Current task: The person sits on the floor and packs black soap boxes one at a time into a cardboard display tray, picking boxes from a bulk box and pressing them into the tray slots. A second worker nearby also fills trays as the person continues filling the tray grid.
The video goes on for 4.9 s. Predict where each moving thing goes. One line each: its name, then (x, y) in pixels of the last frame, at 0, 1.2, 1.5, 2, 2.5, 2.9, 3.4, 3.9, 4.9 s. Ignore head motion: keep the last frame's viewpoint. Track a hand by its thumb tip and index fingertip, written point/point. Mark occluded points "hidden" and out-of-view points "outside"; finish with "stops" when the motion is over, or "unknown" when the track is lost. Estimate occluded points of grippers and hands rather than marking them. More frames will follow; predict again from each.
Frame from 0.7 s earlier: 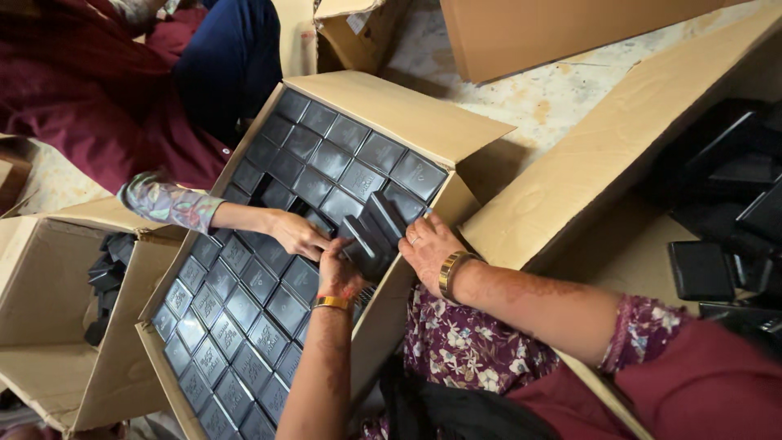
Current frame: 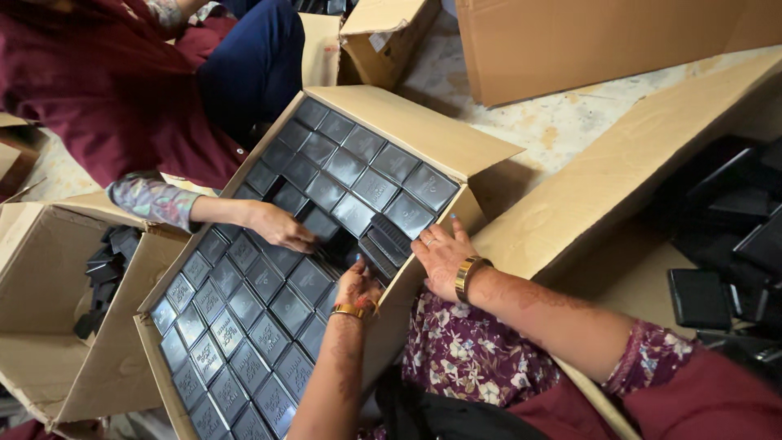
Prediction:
stack of black soap boxes: (384, 248) (318, 332) (294, 421) outside outside (325, 316) (388, 247) stops
small stack of black soap boxes: hidden (390, 253) (394, 231) (410, 252) (404, 233) (404, 251) hidden hidden hidden
left hand: (362, 248)/(383, 244) (303, 345)/(317, 318) outside/(293, 403) outside/(291, 425) outside/(293, 414) (336, 293)/(352, 281) (386, 226)/(396, 235) (403, 256)/(371, 248) (402, 343)/(374, 304)
right hand: (428, 277)/(417, 244) (385, 201)/(381, 191) (398, 247)/(408, 232) (415, 241)/(420, 232) (410, 256)/(406, 254) (422, 246)/(412, 232) (453, 285)/(445, 263) (496, 240)/(487, 225) (694, 306)/(699, 301)

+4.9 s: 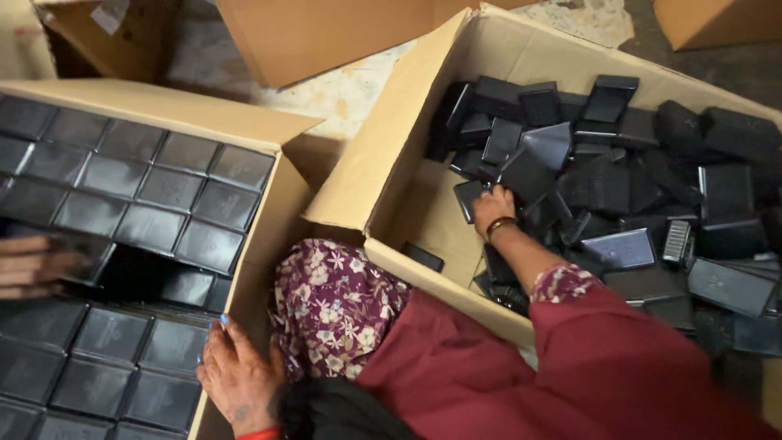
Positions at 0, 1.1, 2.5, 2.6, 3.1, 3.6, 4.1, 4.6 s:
stack of black soap boxes: (474, 199) (354, 296) (302, 331) (291, 347) (345, 319) (340, 329) (331, 331) (367, 327)
left hand: (273, 341)/(224, 316) (325, 331)/(303, 268) (245, 393)/(248, 302) (254, 392)/(237, 304) (364, 341)/(287, 307) (374, 345)/(300, 323) (345, 339)/(279, 327) (399, 349)/(320, 313)
right hand: (476, 207)/(477, 203) (388, 298)/(350, 237) (343, 322)/(318, 246) (338, 341)/(299, 273) (354, 272)/(328, 266) (357, 328)/(350, 294) (383, 355)/(359, 339) (401, 349)/(327, 296)

